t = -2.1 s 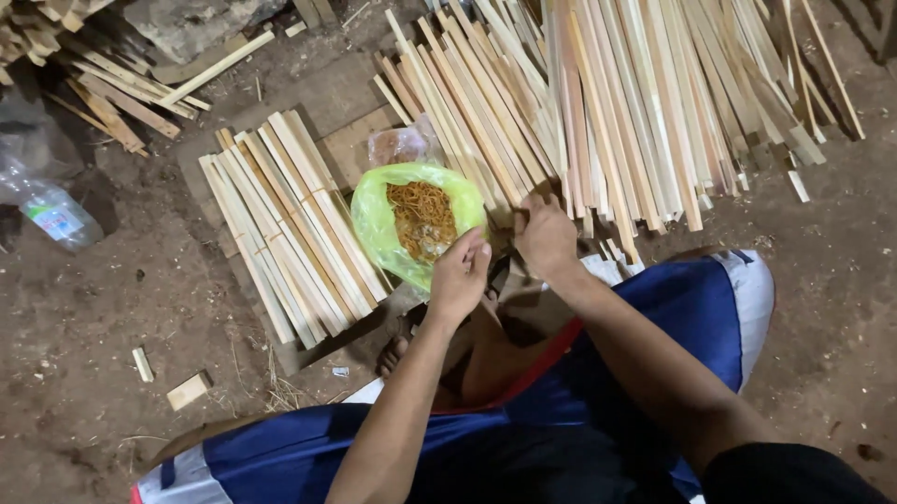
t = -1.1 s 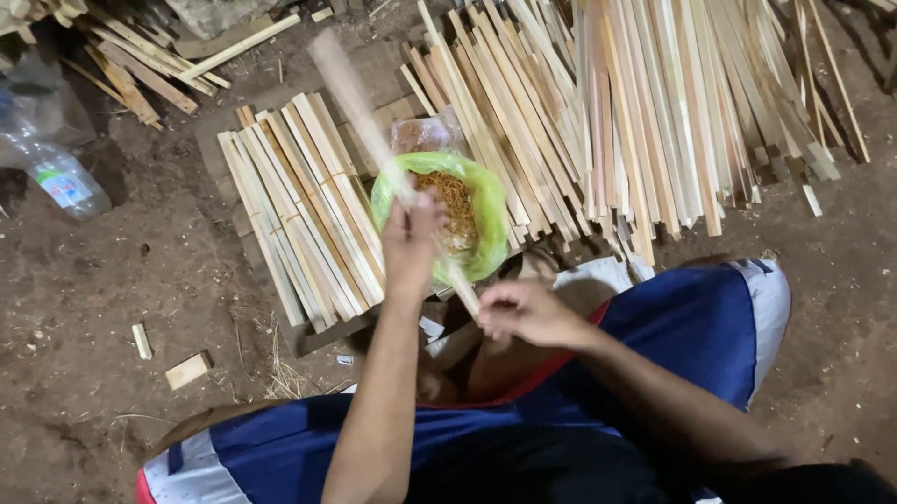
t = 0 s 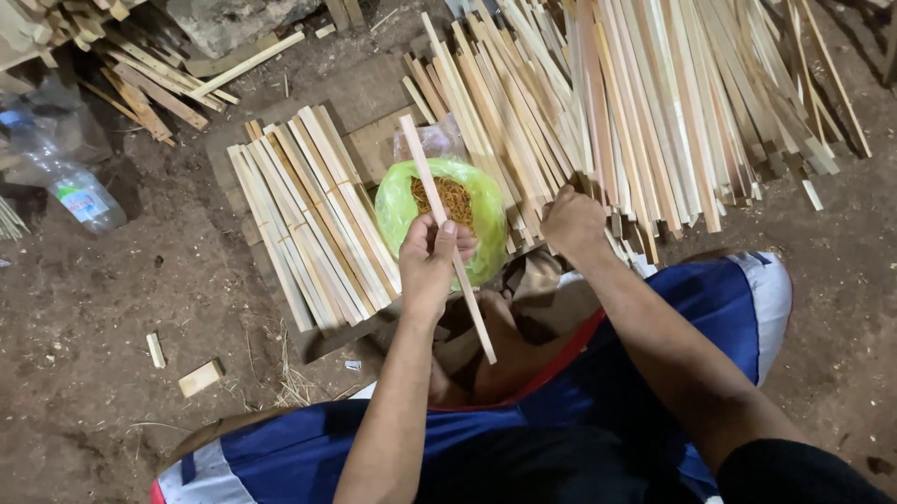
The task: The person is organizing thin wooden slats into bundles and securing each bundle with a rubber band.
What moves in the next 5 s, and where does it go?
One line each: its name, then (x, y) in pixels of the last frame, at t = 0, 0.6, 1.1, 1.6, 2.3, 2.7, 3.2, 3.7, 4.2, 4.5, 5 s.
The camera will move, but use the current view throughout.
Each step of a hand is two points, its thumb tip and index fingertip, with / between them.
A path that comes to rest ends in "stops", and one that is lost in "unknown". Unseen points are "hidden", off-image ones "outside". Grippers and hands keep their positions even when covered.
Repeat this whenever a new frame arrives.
pale wooden slat bundle: (447, 235) (444, 236) (433, 228) (430, 264) (435, 273) (403, 246) (403, 252) (409, 251) (441, 254) (445, 257) (452, 260)
orange rubber band: hidden hidden hidden hidden hidden hidden hidden (467, 214) (462, 221) (466, 226) (461, 254)
left hand: (446, 223)/(449, 214) (432, 217)/(437, 205) (416, 215)/(420, 201) (370, 201)/(338, 161) (380, 206)/(357, 171) (388, 206)/(406, 194) (396, 211)/(414, 207) (404, 209)/(422, 201) (442, 217)/(456, 209) (443, 231)/(464, 223) (448, 213)/(460, 205)
right hand: (544, 213)/(563, 211) (527, 222)/(533, 222) (488, 325)/(496, 321) (500, 351)/(497, 344) (483, 348)/(487, 342) (461, 247)/(480, 263) (464, 220)/(470, 232) (459, 216)/(462, 221) (464, 211)/(465, 220) (514, 163)/(493, 177) (483, 254)/(467, 261)

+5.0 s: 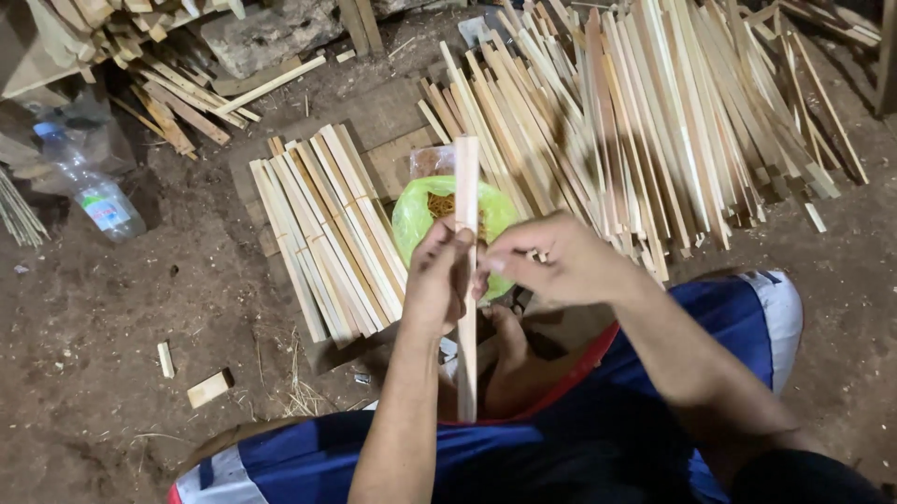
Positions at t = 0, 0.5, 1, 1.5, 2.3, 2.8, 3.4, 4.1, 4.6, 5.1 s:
pale wooden slat bundle: (467, 273) (490, 291) (488, 270) (495, 268) (487, 272) (489, 253) (550, 174) (511, 174) (496, 185) (403, 197)
orange rubber band: (478, 266) (495, 302) (525, 291) (526, 252) (566, 201) (508, 221) (555, 155) (511, 174) (496, 185) (400, 189)
left hand: (464, 227)/(476, 219) (491, 253)/(499, 269) (493, 251)/(505, 264) (493, 250)/(512, 265) (514, 267)/(502, 277) (502, 249)/(503, 260) (511, 262)/(522, 269) (495, 250)/(512, 258) (488, 246)/(505, 254) (424, 240)/(429, 237)
right hand: (499, 266)/(484, 274) (505, 324)/(512, 331) (545, 272)/(553, 295) (559, 224)/(553, 239) (599, 162)/(586, 179) (520, 239)/(502, 230) (568, 121)/(549, 129) (492, 226)/(493, 224) (490, 222)/(487, 221) (442, 250)/(437, 236)

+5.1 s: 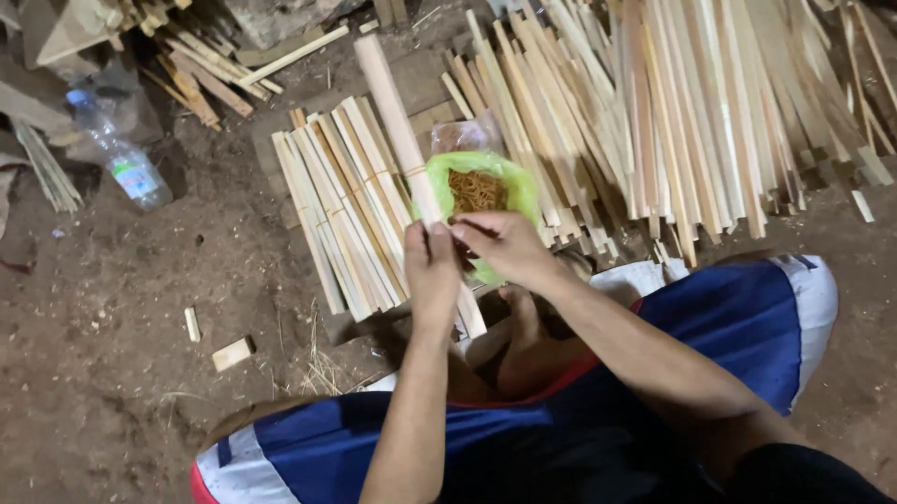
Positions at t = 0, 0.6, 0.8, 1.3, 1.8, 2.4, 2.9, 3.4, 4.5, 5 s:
pale wooden slat bundle: (419, 179) (337, 226) (325, 228) (318, 231) (326, 225) stops
pinkish wooden slat bundle: hidden hidden hidden hidden hidden hidden (666, 102) (666, 102) (669, 115) (621, 151)
orange rubber band: (416, 171) (332, 216) (321, 218) (315, 223) (323, 220) stops
left hand: (438, 224)/(444, 220) (353, 252)/(340, 247) (342, 261)/(330, 254) (339, 272)/(332, 263) (351, 267)/(347, 262) (502, 231)/(498, 215) (605, 247)/(597, 219) (610, 249)/(603, 224) (601, 241)/(599, 225) (582, 230)/(578, 213)
right hand: (457, 234)/(452, 220) (379, 286)/(379, 277) (369, 288)/(367, 282) (357, 284)/(355, 289) (375, 276)/(372, 287) (494, 244)/(501, 251) (633, 202)/(635, 193) (647, 208)/(668, 198) (653, 222)/(655, 215) (599, 265)/(598, 265)

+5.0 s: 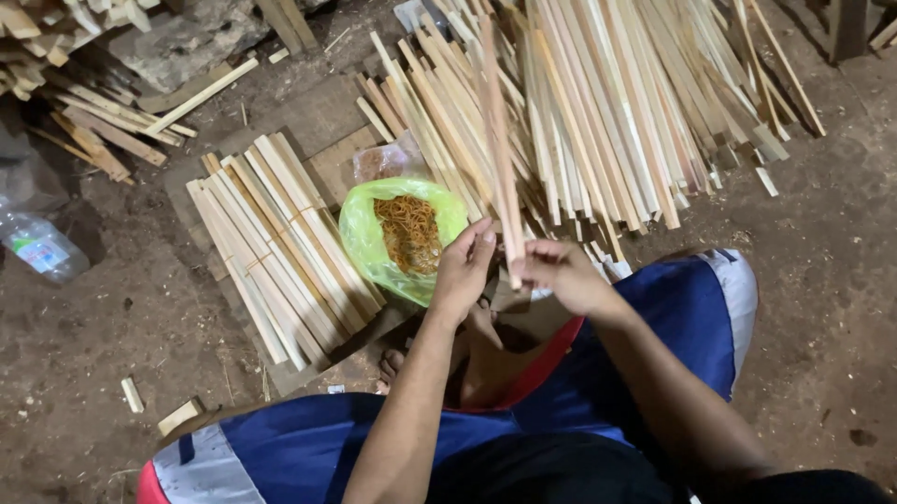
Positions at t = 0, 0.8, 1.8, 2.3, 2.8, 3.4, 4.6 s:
pinkish wooden slat bundle: (500, 161) (429, 250) (417, 247) (415, 248) (372, 273) (383, 277) (431, 273)
orange rubber band: hidden hidden hidden hidden hidden (431, 245) (465, 150)
left hand: (490, 237)/(488, 221) (427, 231)/(437, 226) (411, 235)/(423, 227) (409, 232)/(421, 224) (348, 230)/(362, 220) (370, 232)/(385, 223) (434, 239)/(446, 225)
right hand: (510, 267)/(509, 268) (464, 343)/(471, 342) (458, 343)/(460, 332) (453, 344)/(461, 335) (435, 271)/(448, 279) (427, 245)/(425, 238) (478, 116)/(473, 121)

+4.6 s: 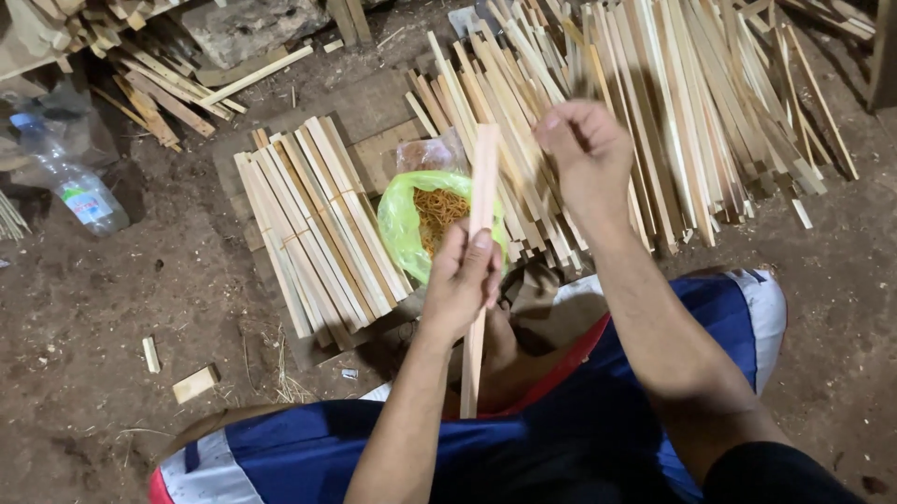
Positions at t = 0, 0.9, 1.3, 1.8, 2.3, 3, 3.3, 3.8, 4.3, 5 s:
pinkish wooden slat bundle: (478, 266) (491, 275) (465, 264) (448, 252) (476, 256) (555, 176) (517, 177) (498, 181) (361, 197) (264, 250)
orange rubber band: (530, 147) (559, 154) (492, 266) (519, 227) (538, 180) (560, 167) (518, 171) (498, 179) (357, 188) (251, 237)
left hand: (482, 233)/(492, 221) (503, 264)/(523, 264) (476, 230)/(490, 230) (469, 233)/(469, 249) (504, 247)/(489, 265) (509, 260)/(519, 275) (499, 246)/(512, 261) (493, 241)/(509, 248) (386, 241)/(389, 237) (286, 287)/(279, 276)
right hand: (548, 114)/(543, 119) (598, 114)/(580, 124) (515, 269)/(501, 276) (557, 209)/(536, 224) (573, 181)/(546, 184) (577, 121)/(564, 126) (496, 214)/(492, 223) (509, 189)/(504, 194) (419, 287)/(416, 281) (315, 314)/(312, 314)

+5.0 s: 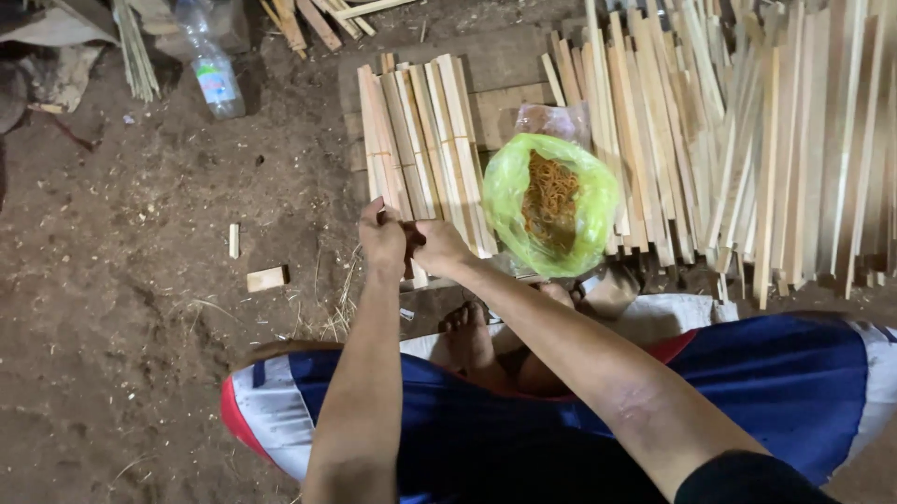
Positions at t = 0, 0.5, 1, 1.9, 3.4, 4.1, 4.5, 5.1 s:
pinkish wooden slat bundle: (390, 171) (376, 177) (378, 174) (380, 167) (424, 170) stops
cream wooden slat bundle: hidden hidden hidden hidden (602, 152) (584, 178) (584, 187) (582, 163)
orange rubber band: (383, 154) (372, 163) (376, 166) (378, 160) (422, 163) stops
left hand: (389, 214)/(384, 201) (377, 222)/(379, 208) (382, 224)/(388, 215) (413, 203)/(402, 191) (619, 179)/(610, 163) (593, 194)/(586, 179) (591, 199)/(586, 187) (588, 189)/(587, 180)
right hand: (410, 249)/(405, 248) (407, 273)/(400, 265) (394, 247)/(394, 251) (446, 252)/(443, 251) (628, 272)/(624, 252) (654, 234)/(659, 234) (643, 213)/(640, 220) (593, 317)/(600, 294)

